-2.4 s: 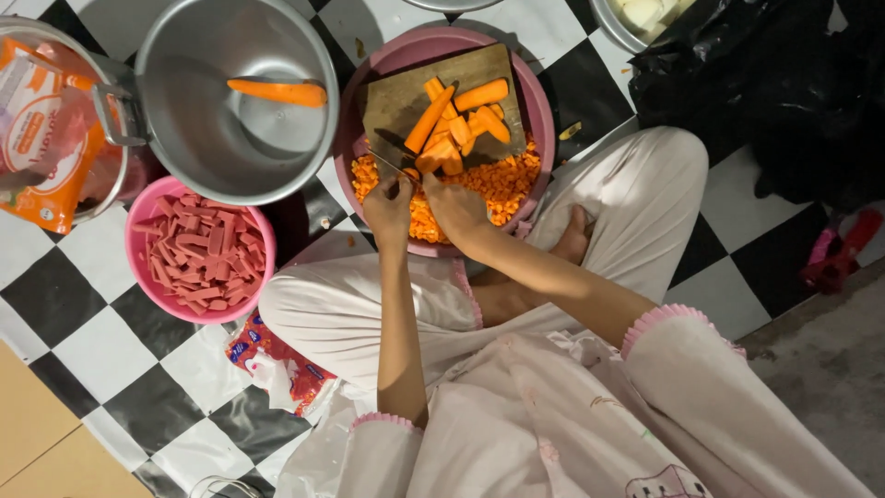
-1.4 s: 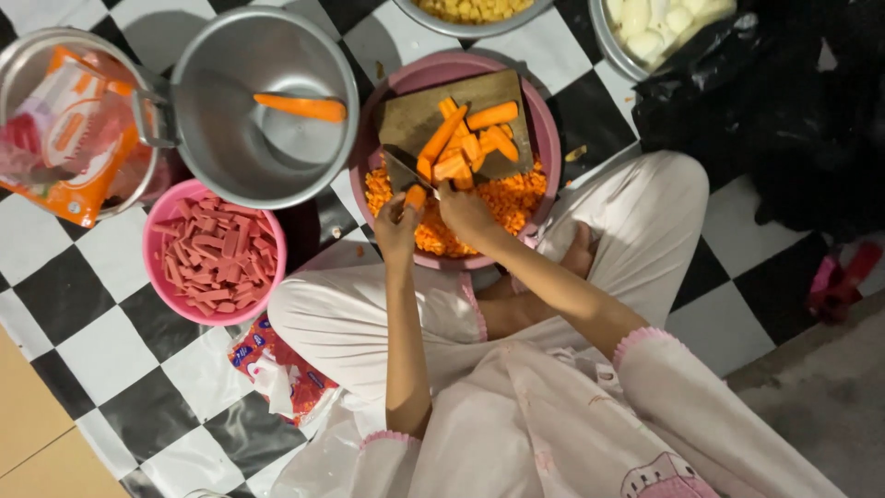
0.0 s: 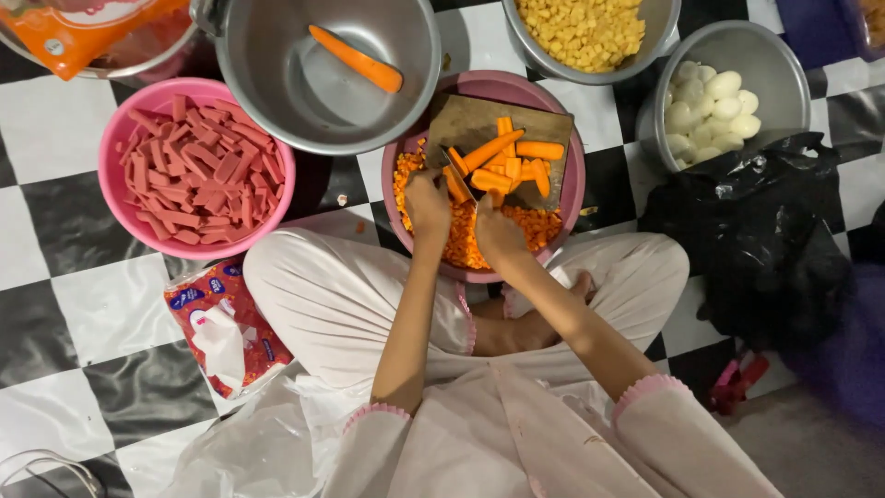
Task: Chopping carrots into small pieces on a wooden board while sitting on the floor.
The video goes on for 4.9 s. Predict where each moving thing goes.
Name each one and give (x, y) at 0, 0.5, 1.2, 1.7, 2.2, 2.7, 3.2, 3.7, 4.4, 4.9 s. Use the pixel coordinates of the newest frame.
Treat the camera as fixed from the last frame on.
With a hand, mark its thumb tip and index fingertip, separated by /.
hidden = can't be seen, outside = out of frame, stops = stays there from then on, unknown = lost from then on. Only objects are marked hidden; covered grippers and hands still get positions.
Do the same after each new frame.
kitchen knife: (462, 180) (461, 175) (456, 165) (454, 166) (452, 165) (515, 190) (513, 199) (508, 197) (504, 222) (498, 219)
short carrot chunk: (454, 184) (456, 181) (455, 177) (451, 180) (447, 178) (468, 190) (468, 190) (468, 190) (477, 194) (480, 190)
left hand: (444, 178)/(444, 174) (443, 176)/(443, 172) (441, 175)/(442, 170) (439, 180)/(440, 174) (439, 181)/(441, 172) (435, 187)/(459, 174) (444, 178)/(464, 174) (457, 181)/(462, 179) (457, 191)/(466, 184) (459, 192)/(468, 179)
right hand: (490, 223)/(491, 201) (486, 214)/(489, 197) (478, 199)/(482, 178) (473, 201)/(477, 187) (466, 209)/(477, 189) (520, 228)/(531, 217) (517, 233)/(526, 223) (513, 231)/(522, 222) (519, 259)/(523, 238) (503, 265)/(509, 247)

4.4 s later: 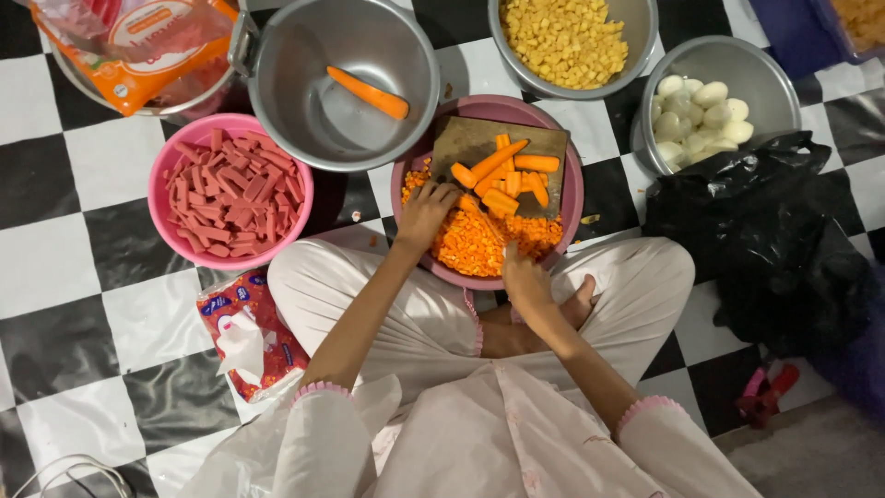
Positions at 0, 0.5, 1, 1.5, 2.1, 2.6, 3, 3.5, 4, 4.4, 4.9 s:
kitchen knife: (495, 231) (491, 230) (475, 202) (460, 183) (452, 171) (452, 174) (449, 176) (456, 179) (451, 169) stops
short carrot chunk: (466, 203) (468, 199) (451, 189) (451, 187) (449, 187) (447, 190) (445, 191) (448, 195) (447, 184) (443, 186) (439, 187)
left hand: (449, 203)/(457, 196) (451, 204)/(458, 192) (436, 203)/(440, 183) (435, 197)/(445, 189) (439, 200)/(445, 196) (439, 199)/(446, 195) (436, 200)/(445, 196) (452, 198)/(445, 201) (436, 195)/(442, 192) stops
right hand: (511, 265)/(515, 247) (497, 273)/(503, 257) (497, 241)/(497, 227) (484, 219)/(487, 199) (475, 214)/(479, 194) (472, 216)/(475, 198) (464, 221)/(467, 203) (476, 207)/(480, 195) (467, 209)/(473, 197) stops

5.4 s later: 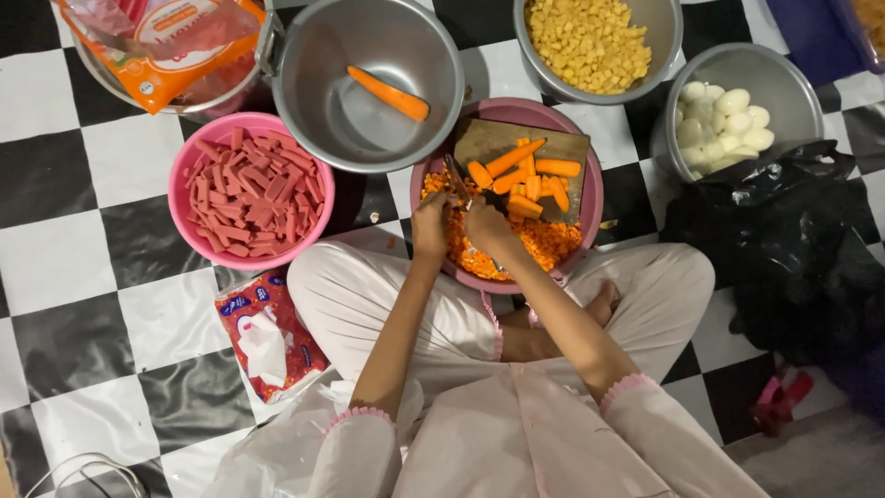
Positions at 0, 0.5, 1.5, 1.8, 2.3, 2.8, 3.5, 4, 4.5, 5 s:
kitchen knife: (460, 184) (461, 191) (553, 244) (548, 244) (539, 237) (543, 233) (549, 226) (547, 226) (542, 228) (538, 228)
left hand: (449, 206)/(456, 203) (453, 206)/(457, 206) (460, 197)/(460, 183) (478, 189)/(484, 180) (395, 211)/(392, 191) (399, 225)/(404, 201) (406, 197)/(411, 189) (395, 215)/(408, 192) (402, 214)/(405, 195) (415, 212)/(414, 203)
right hand: (477, 215)/(485, 203) (477, 232)/(482, 211) (542, 282)/(556, 266) (540, 280)/(556, 260) (534, 275)/(546, 254) (535, 268)/(547, 247) (536, 265)/(549, 248) (531, 262)/(547, 247) (526, 264)/(543, 251) (524, 264)/(542, 249)

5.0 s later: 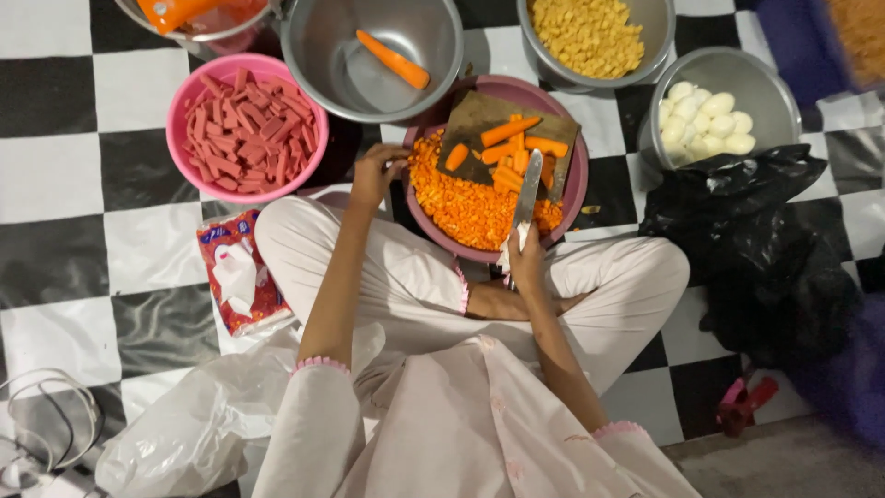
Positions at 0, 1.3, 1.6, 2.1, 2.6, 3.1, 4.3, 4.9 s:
kitchen knife: (527, 198) (528, 206) (527, 205) (526, 207) (519, 187) (471, 153) (461, 146) (491, 146)
tapered carrot half: (456, 156) (456, 156) (456, 156) (458, 162) (461, 168) stops
left hand: (410, 164)/(410, 155) (456, 154)/(436, 133) (465, 170)/(455, 143) (466, 158)/(458, 152) (476, 170)/(466, 160) (453, 156)/(454, 152) (451, 160)/(448, 160) (458, 161)/(460, 157)
right hand: (509, 231)/(528, 220) (513, 238)/(528, 230) (512, 239)/(525, 229) (512, 240)/(524, 231) (507, 222)/(515, 215) (478, 198)/(490, 180) (472, 194)/(482, 177) (494, 186)/(504, 181)

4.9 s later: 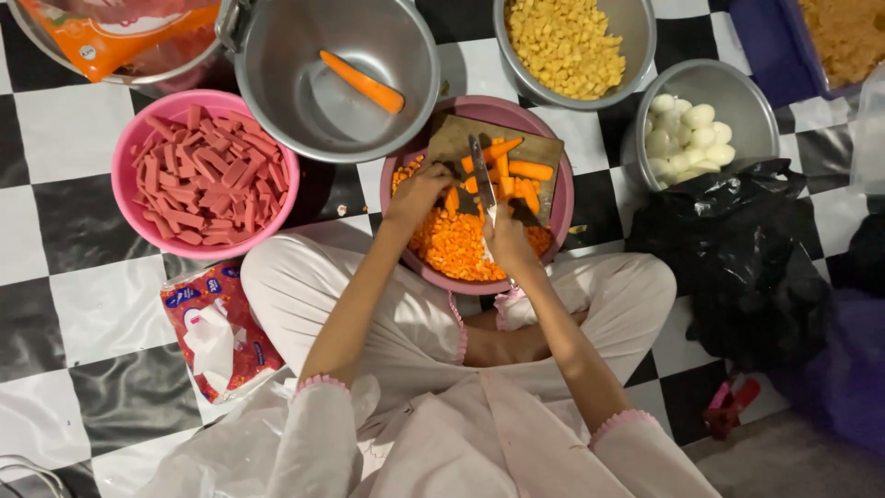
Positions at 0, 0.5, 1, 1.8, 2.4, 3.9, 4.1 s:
kitchen knife: (483, 178) (460, 180) (458, 172) (448, 172) (447, 177) (539, 229) (544, 225)
left hand: (448, 192)/(450, 188) (439, 200)/(437, 198) (437, 199)/(442, 196) (434, 207)/(440, 198) (433, 201)/(439, 197) (427, 165)/(430, 149) (466, 191)/(454, 179)
right hand: (489, 220)/(498, 212) (471, 223)/(479, 211) (469, 224)/(477, 204) (461, 215)/(471, 202) (457, 241)/(468, 202) (531, 266)/(544, 252) (531, 262)/(544, 249)

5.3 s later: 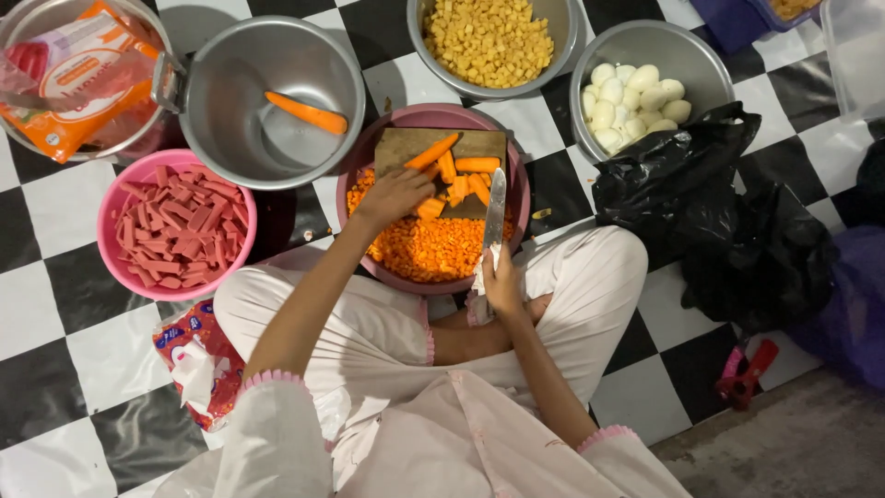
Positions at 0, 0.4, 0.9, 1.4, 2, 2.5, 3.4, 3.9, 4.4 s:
kitchen knife: (495, 216) (483, 219) (441, 205) (421, 191) (420, 186) (424, 187) (415, 186) stops
bunch of carrot slices: (430, 208) (409, 193) (408, 191) (405, 196) (412, 195) stops
left hand: (416, 216)/(426, 192) (423, 206)/(398, 195) (419, 201)/(403, 198) (412, 202)/(401, 198) (412, 203)/(411, 198) stops
right hand: (483, 254)/(496, 241) (478, 257)/(491, 244) (456, 239)/(463, 226) (444, 225)/(446, 212) (454, 224)/(454, 202) (450, 209)/(454, 202) (439, 217)/(443, 211) (445, 240)/(441, 216) (441, 234)/(445, 214)

